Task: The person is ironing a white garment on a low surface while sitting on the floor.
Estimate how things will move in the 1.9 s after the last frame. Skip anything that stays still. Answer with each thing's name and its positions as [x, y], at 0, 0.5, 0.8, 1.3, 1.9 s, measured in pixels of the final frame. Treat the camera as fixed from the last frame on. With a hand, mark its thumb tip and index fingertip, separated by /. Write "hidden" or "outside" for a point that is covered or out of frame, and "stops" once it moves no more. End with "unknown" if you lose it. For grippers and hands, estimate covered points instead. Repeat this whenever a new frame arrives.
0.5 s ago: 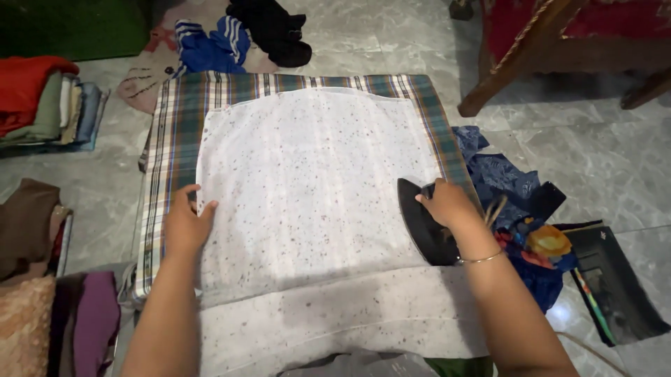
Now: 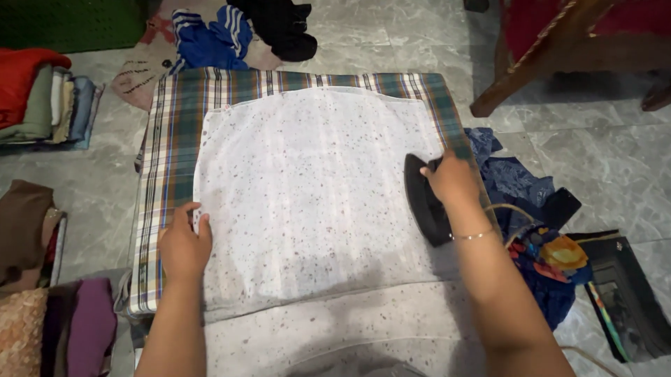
black clothes iron: [428, 200] [416, 142] [413, 129] [415, 179] [410, 251]
right hand: [423, 169]/[448, 160] [411, 113]/[429, 112] [405, 101]/[424, 92] [403, 153]/[421, 140] [392, 240]/[404, 226]

